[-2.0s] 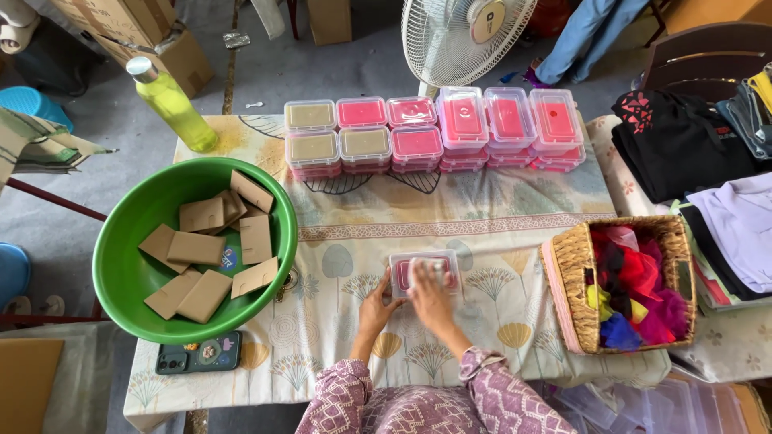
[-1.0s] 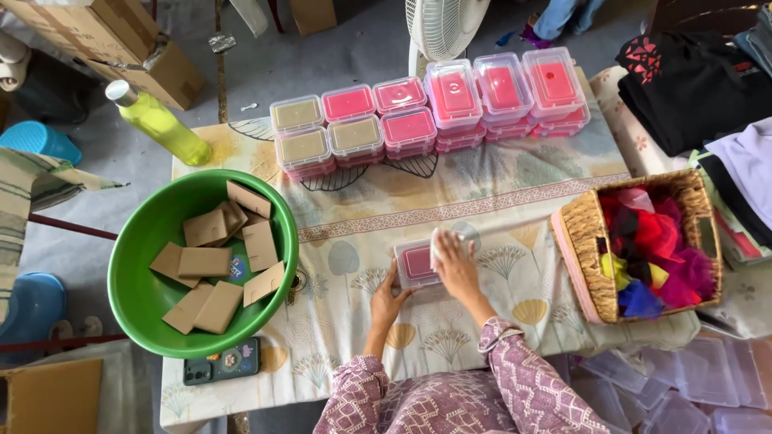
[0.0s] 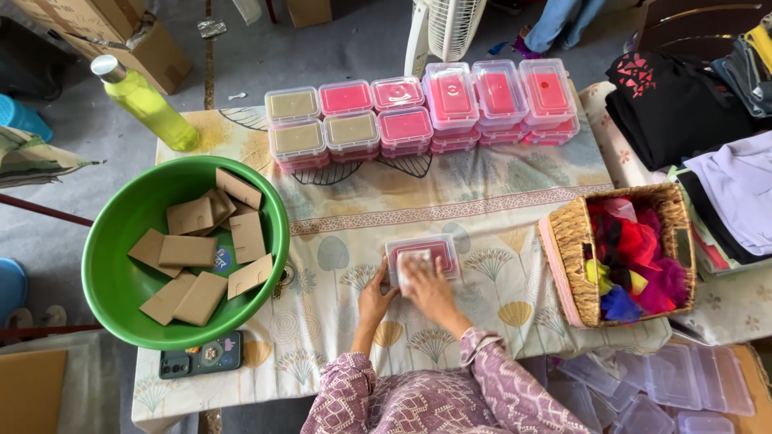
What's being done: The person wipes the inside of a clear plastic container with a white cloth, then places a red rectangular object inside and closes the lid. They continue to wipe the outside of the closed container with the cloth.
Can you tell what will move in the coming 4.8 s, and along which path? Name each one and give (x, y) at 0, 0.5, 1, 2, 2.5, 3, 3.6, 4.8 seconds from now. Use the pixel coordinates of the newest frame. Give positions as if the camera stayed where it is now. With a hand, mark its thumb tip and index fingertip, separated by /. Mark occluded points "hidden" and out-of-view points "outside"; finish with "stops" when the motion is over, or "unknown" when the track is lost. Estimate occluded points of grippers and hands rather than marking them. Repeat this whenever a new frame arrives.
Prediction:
white cloth: (413, 264) (403, 256) (419, 264) (441, 249) (427, 258) (405, 256) (410, 267) (401, 259)
right hand: (401, 288)/(400, 259) (398, 279)/(387, 257) (402, 286)/(406, 257) (430, 261)/(433, 236) (422, 270)/(412, 251) (396, 276)/(394, 252) (403, 288)/(400, 264) (389, 283)/(389, 255)

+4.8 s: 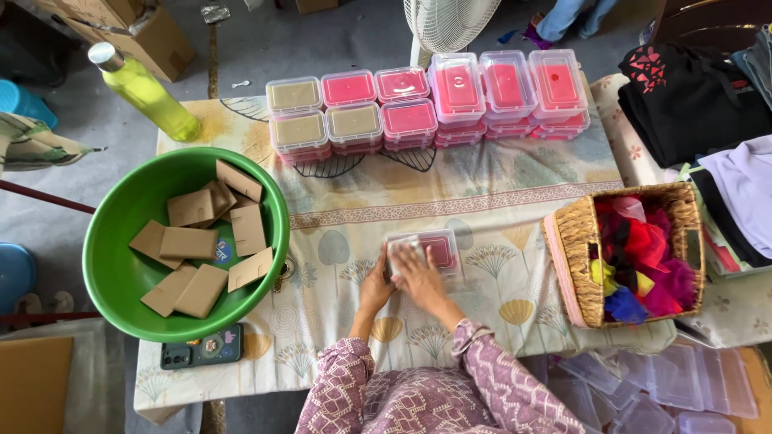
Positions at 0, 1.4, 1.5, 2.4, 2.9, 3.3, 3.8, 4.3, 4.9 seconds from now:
white cloth: (403, 251) (435, 233) (440, 236) (402, 243) (444, 243) (432, 255) (406, 246) (442, 251) (436, 232)
right hand: (390, 275)/(390, 246) (428, 245)/(426, 224) (437, 246)/(435, 228) (388, 266)/(393, 240) (421, 259)/(441, 231) (407, 290)/(418, 248) (377, 288)/(391, 243) (422, 271)/(444, 237) (415, 252)/(426, 221)

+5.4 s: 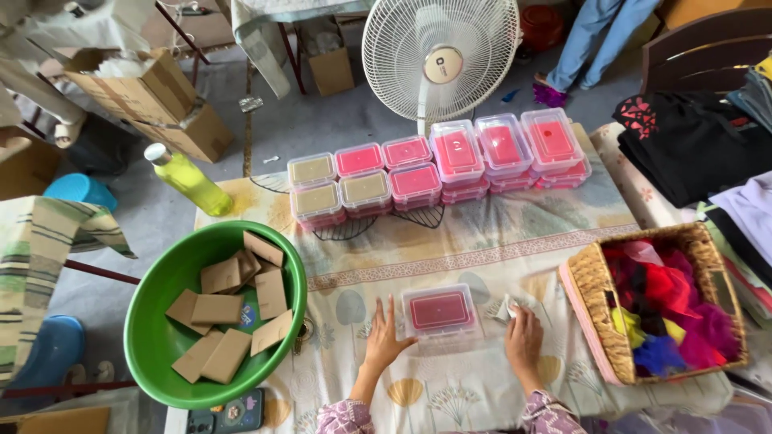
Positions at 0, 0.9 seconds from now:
clear plastic container with red insert: (439, 312) (416, 220)
left hand: (417, 340)/(389, 295) (426, 252)/(400, 208)

